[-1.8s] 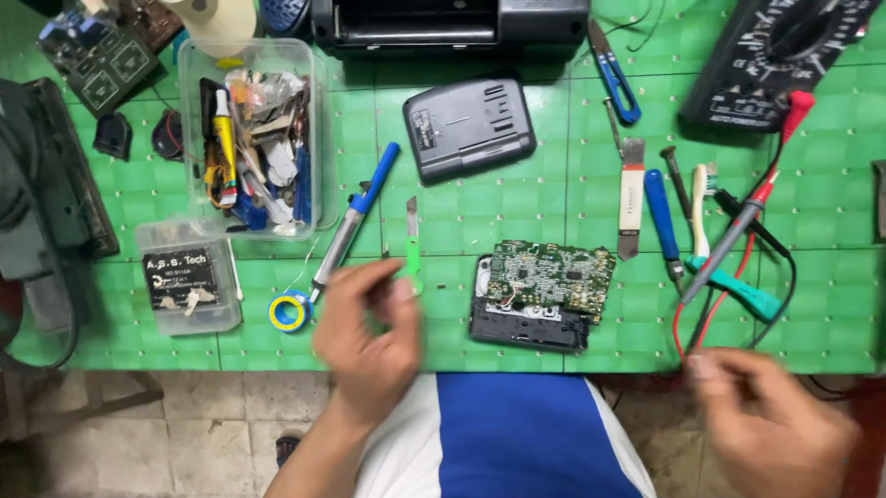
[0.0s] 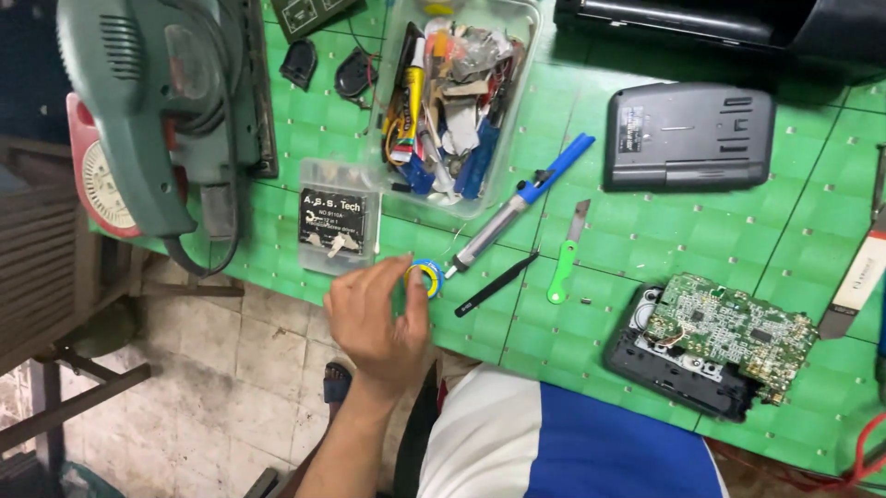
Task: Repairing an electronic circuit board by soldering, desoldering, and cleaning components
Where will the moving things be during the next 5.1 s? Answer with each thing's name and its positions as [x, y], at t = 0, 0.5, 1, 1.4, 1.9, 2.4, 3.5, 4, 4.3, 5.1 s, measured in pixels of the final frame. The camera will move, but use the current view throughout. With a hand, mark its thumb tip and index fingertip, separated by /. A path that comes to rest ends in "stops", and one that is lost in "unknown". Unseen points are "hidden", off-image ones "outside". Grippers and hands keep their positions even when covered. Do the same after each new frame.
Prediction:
green-handled soldering iron: hidden hidden outside outside [863, 432] [864, 427] [851, 418] [852, 417] [851, 417] [844, 414]
left hand: [416, 269]/[409, 259] [452, 245]/[451, 244] [424, 266]/[413, 256] [557, 303]/[560, 292] [634, 277]/[627, 286] [641, 278]/[621, 291] [642, 281]/[620, 292] [650, 285]/[630, 295] stops

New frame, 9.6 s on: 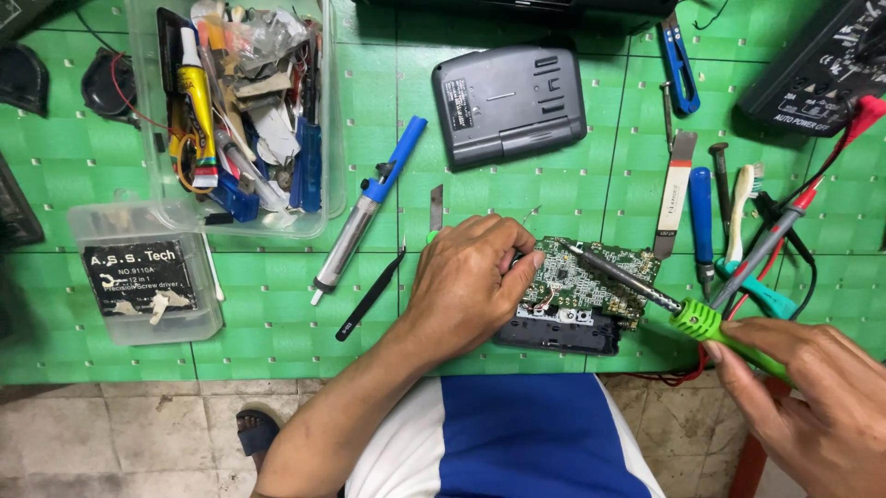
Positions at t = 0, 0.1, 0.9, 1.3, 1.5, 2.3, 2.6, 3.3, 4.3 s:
green-handled soldering iron: [698, 320] [697, 320] [705, 318] [697, 320] [697, 319] [695, 319] [704, 320] [738, 316] [761, 314]
left hand: [538, 257]/[523, 260] [537, 258]/[525, 260] [537, 256]/[525, 258] [536, 257]/[524, 257] [538, 257]/[523, 258] [536, 258]/[524, 258] [536, 258]/[524, 258] [537, 256]/[524, 259] [522, 228]/[511, 225]
right hand: [711, 360]/[727, 325] [709, 356]/[727, 325] [715, 348]/[737, 318] [709, 358]/[728, 324] [708, 358]/[726, 324] [708, 363]/[721, 323] [718, 357]/[729, 328] [751, 352]/[776, 313] [779, 344]/[800, 322]

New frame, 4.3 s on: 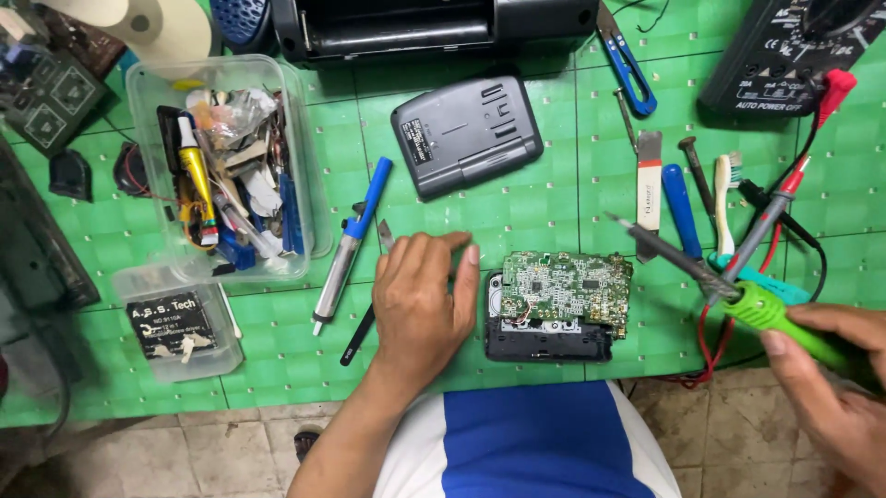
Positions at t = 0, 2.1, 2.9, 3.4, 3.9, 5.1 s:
green-handled soldering iron: [755, 307] hidden hidden [858, 260] [862, 267] [739, 331]
blue and silver desoldering pump: [352, 243] [352, 243] [383, 215] [265, 187] [185, 144] [462, 161]
left hand: [475, 249]/[468, 247] [830, 389]/[809, 370] [359, 247]/[339, 218] [302, 225]/[302, 174] [67, 244]/[253, 172] [462, 186]/[499, 151]

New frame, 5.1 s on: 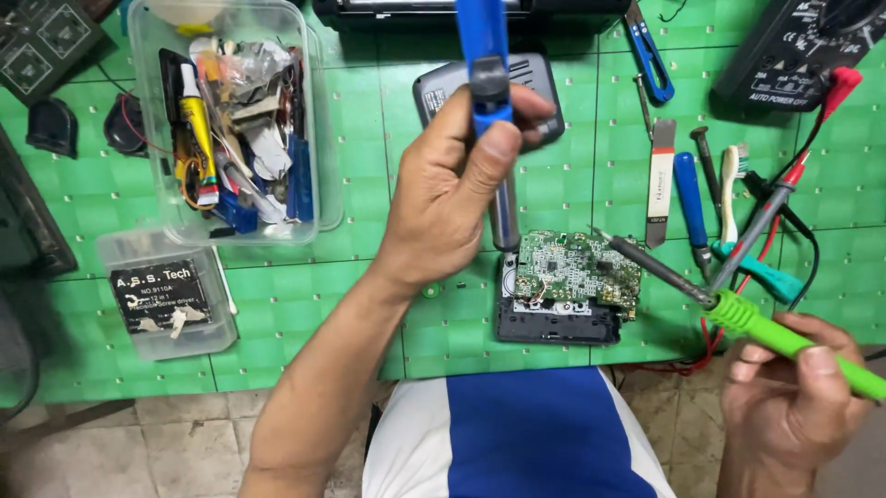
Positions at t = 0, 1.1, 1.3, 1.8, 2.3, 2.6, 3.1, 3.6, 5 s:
green-handled soldering iron: [734, 313] [692, 313] [692, 312] [691, 313] [705, 313] [765, 322] outside outside outside
blue and silver desoldering pump: [493, 118] [501, 103] [501, 103] [503, 105] [496, 100] [458, 89] [433, 96] stops
left hand: [505, 132]/[537, 104] [511, 124]/[516, 89] [511, 121]/[514, 89] [514, 126]/[517, 91] [506, 119]/[510, 86] [489, 107]/[502, 80] [484, 99]/[495, 93] [482, 96]/[491, 92] [477, 98]/[491, 88]
right hand: [810, 354]/[792, 328] [758, 354]/[749, 330] [757, 353]/[748, 329] [757, 353]/[748, 329] [770, 358]/[764, 332] [840, 386]/[833, 354] outside outside outside

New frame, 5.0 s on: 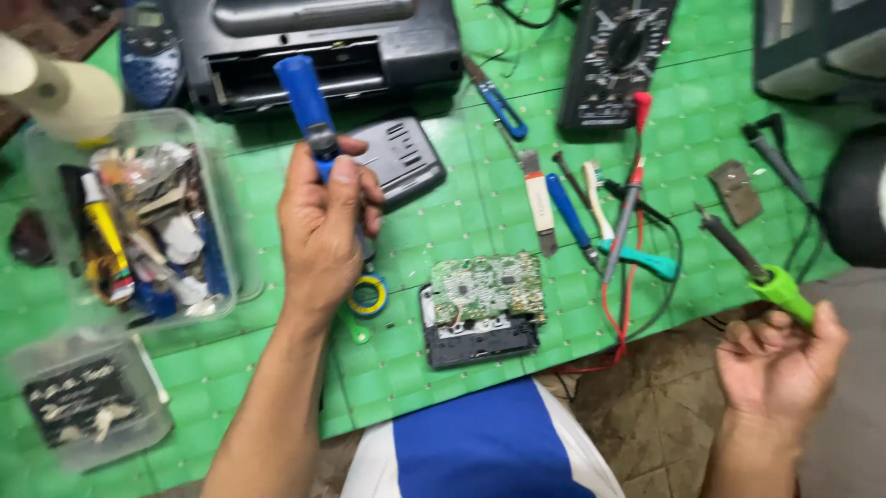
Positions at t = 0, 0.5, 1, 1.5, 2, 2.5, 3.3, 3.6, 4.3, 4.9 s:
green-handled soldering iron: [775, 285] [730, 269] [695, 257] [717, 291] [717, 294] [744, 322] [727, 312] [722, 306] [706, 308] [695, 291]
blue and silver desoldering pump: [327, 159] [272, 239] [333, 305] [310, 307] [420, 352] [563, 274] [576, 273] [579, 291] [527, 267] [523, 272]
green utility knife: [356, 329] [356, 329] [356, 329] [333, 289] [467, 331] hidden hidden hidden hidden [535, 280]
black tweezers: hidden hidden hidden [358, 372] [334, 406] stops
left hand: [344, 161]/[358, 151] [308, 250]/[286, 231] [354, 321]/[328, 330] [324, 333]/[300, 324] [461, 353]/[451, 333] [544, 293]/[555, 276] [557, 289]/[568, 272] [572, 306]/[573, 313] [521, 286]/[521, 293] [504, 298]/[524, 279]

